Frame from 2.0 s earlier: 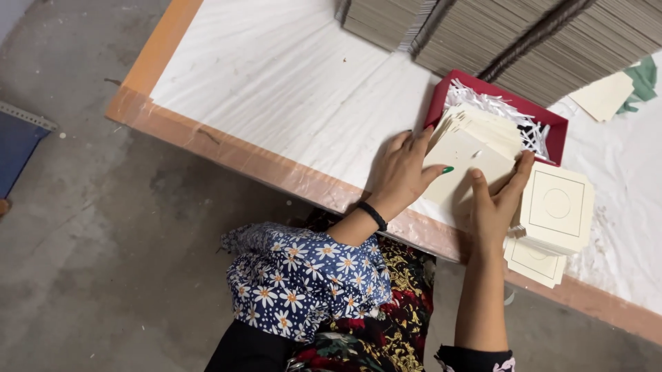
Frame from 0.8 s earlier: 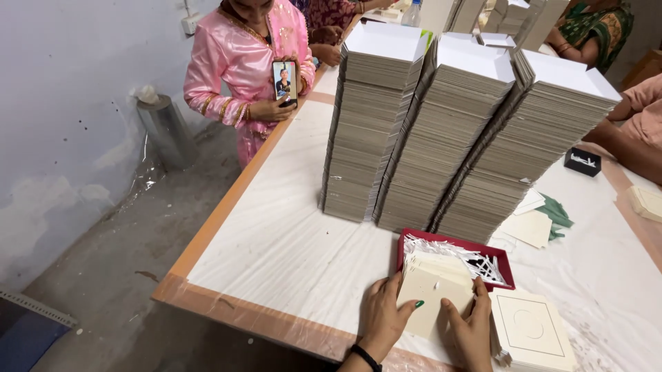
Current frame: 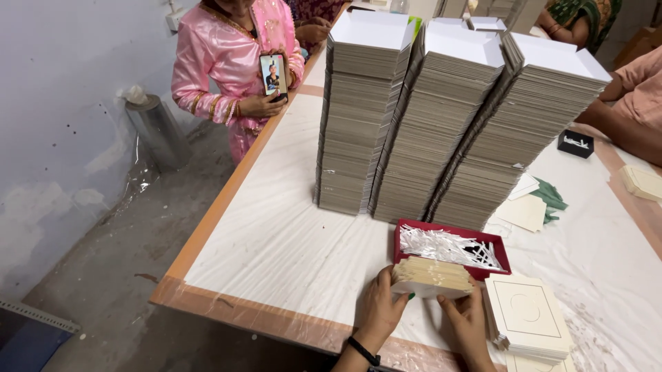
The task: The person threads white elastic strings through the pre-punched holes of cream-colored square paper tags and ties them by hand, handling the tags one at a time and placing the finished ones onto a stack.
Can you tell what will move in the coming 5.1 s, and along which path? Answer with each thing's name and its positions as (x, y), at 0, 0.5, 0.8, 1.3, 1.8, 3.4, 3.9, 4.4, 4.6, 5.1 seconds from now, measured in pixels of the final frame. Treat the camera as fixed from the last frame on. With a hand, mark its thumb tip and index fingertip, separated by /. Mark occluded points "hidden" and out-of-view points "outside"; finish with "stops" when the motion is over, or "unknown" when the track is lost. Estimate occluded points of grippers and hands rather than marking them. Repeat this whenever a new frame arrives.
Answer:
stack of cream paper tags: (432, 279) (434, 293) (429, 297) (417, 282) stops
cream square printed tag: (525, 309) (525, 309) (525, 309) (525, 309) (525, 309) (525, 309) (525, 309) (525, 309) (500, 311) outside
short white elastic string: hidden hidden hidden hidden hidden (501, 251) (493, 275) (492, 272) (491, 270) hidden
left hand: (410, 294)/(392, 266) (414, 309)/(392, 273) (416, 314)/(390, 274) (402, 294)/(377, 256) (373, 325)/(362, 303) unknown
right hand: (440, 297)/(462, 271) (443, 311)/(461, 290) (444, 316)/(478, 297) (524, 294)/(528, 281) (450, 252)/(458, 252) (504, 255)/(506, 259) (499, 280)/(502, 282) (497, 284)/(496, 276) (495, 281)/(497, 278) (510, 335)/(502, 329)

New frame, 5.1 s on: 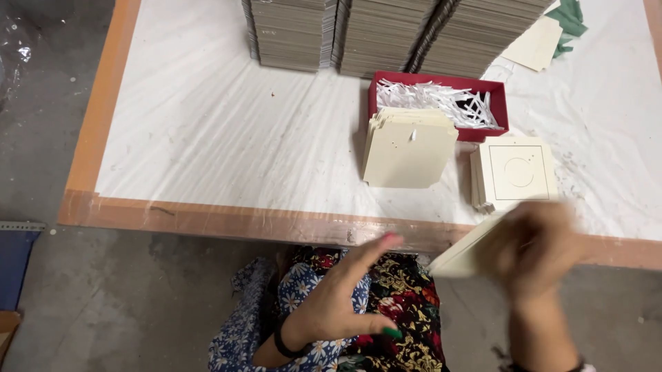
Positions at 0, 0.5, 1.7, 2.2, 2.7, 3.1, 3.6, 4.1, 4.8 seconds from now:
cream square printed tag: (476, 248) (262, 335) (332, 213) (379, 244) (384, 243) (380, 236) (369, 269) (372, 268) (313, 234)
short white elastic string: hidden hidden (364, 246) (418, 232) (395, 254) (385, 254) (368, 255) (357, 259) hidden
left hand: (397, 326)/(394, 241) (237, 296)/(248, 284) (297, 230)/(298, 220) (353, 243)/(341, 212) (383, 263)/(386, 243) (378, 254)/(373, 243) (357, 243)/(356, 245) (357, 251)/(352, 253) (331, 244)/(328, 243)
right hand: (524, 214)/(519, 212) (368, 333)/(371, 333) (371, 249)/(370, 248) (425, 239)/(425, 232) (402, 255)/(401, 245) (394, 264)/(392, 251) (380, 263)/(376, 260) (382, 269)/(361, 261) (374, 281)/(367, 271)

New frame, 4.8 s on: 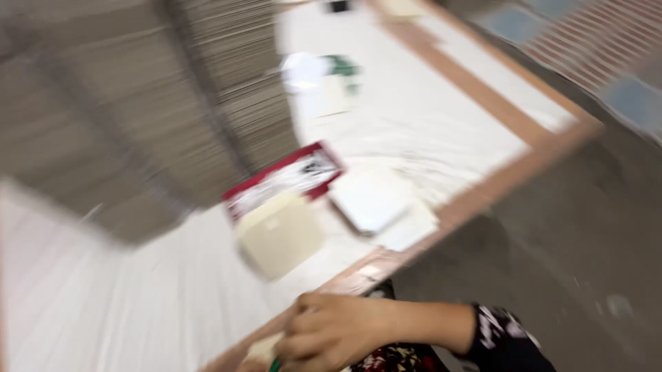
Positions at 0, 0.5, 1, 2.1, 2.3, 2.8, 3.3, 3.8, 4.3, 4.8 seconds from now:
cream square printed tag: (265, 351) (267, 338) (269, 325) (305, 315) (311, 313) (318, 317) (319, 320) (320, 309) (319, 308) (322, 304)
short white elastic string: hidden hidden hidden (281, 335) (289, 332) (302, 337) (304, 336) (295, 329) (298, 326) (297, 321)

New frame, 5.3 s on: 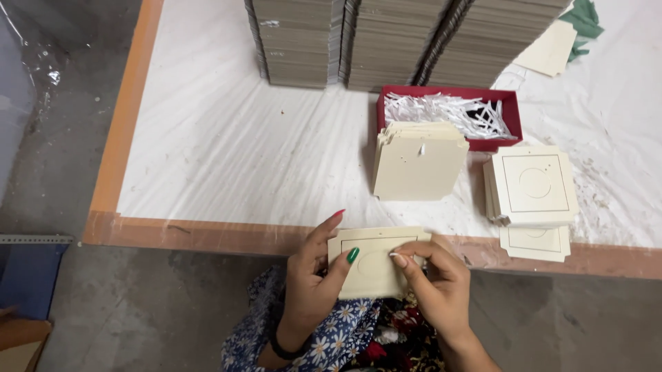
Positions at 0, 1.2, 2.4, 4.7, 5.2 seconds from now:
cream square printed tag: (376, 262) (402, 255) (540, 59) stops
short white elastic string: (393, 254) (409, 261) hidden hidden hidden
short white elastic string: hidden hidden hidden (535, 133) (514, 142)
left hand: (348, 254)/(336, 213) (379, 280)/(379, 273) (314, 260)/(303, 236) (261, 318)/(249, 297) unknown
right hand: (401, 261)/(400, 252) (412, 262)/(414, 262) (639, 68)/(626, 61) (544, 143)/(544, 144) (524, 148)/(523, 148)

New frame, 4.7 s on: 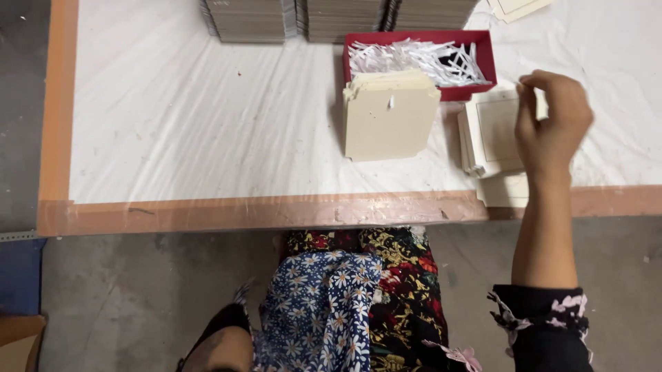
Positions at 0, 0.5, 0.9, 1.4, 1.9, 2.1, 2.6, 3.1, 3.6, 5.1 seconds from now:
cream square printed tag: (503, 131) (503, 131) (503, 131) (503, 131) (503, 131) (503, 131) (492, 144) (513, 155) (405, 243) (342, 240)
short white elastic string: (518, 81) (496, 94) (504, 86) (500, 93) (499, 92) (497, 95) (496, 98) (560, 97) (434, 185) (322, 181)
right hand: (528, 91)/(528, 91) (507, 99)/(505, 99) (518, 101)/(517, 100) (513, 106)/(513, 106) (509, 107)/(509, 108) (507, 108)/(508, 109) (511, 110)/(509, 110) (564, 98)/(566, 106) (441, 187)/(438, 186) (328, 181)/(329, 183)

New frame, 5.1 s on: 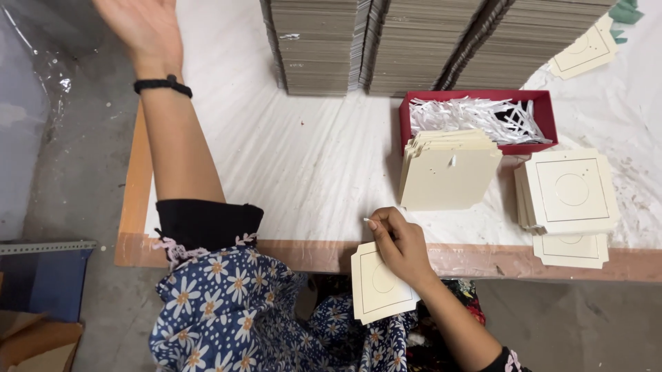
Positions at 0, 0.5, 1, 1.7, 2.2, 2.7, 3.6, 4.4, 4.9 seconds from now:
cream square printed tag: (383, 280) (384, 279) (381, 278) (407, 296) (438, 280) (474, 285) (460, 283) (445, 270) (421, 261)
short white elastic string: (367, 220) (368, 219) (365, 218) (411, 230) (465, 302) (474, 303) (492, 314) (464, 303) (446, 301)
right hand: (373, 221)/(374, 222) (374, 222)/(375, 223) (370, 220)/(371, 220) (417, 233)/(422, 233) (474, 307)/(474, 303) (478, 307)/(484, 307) (479, 307)/(482, 311) (470, 306)/(470, 303) (456, 306)/(454, 299)

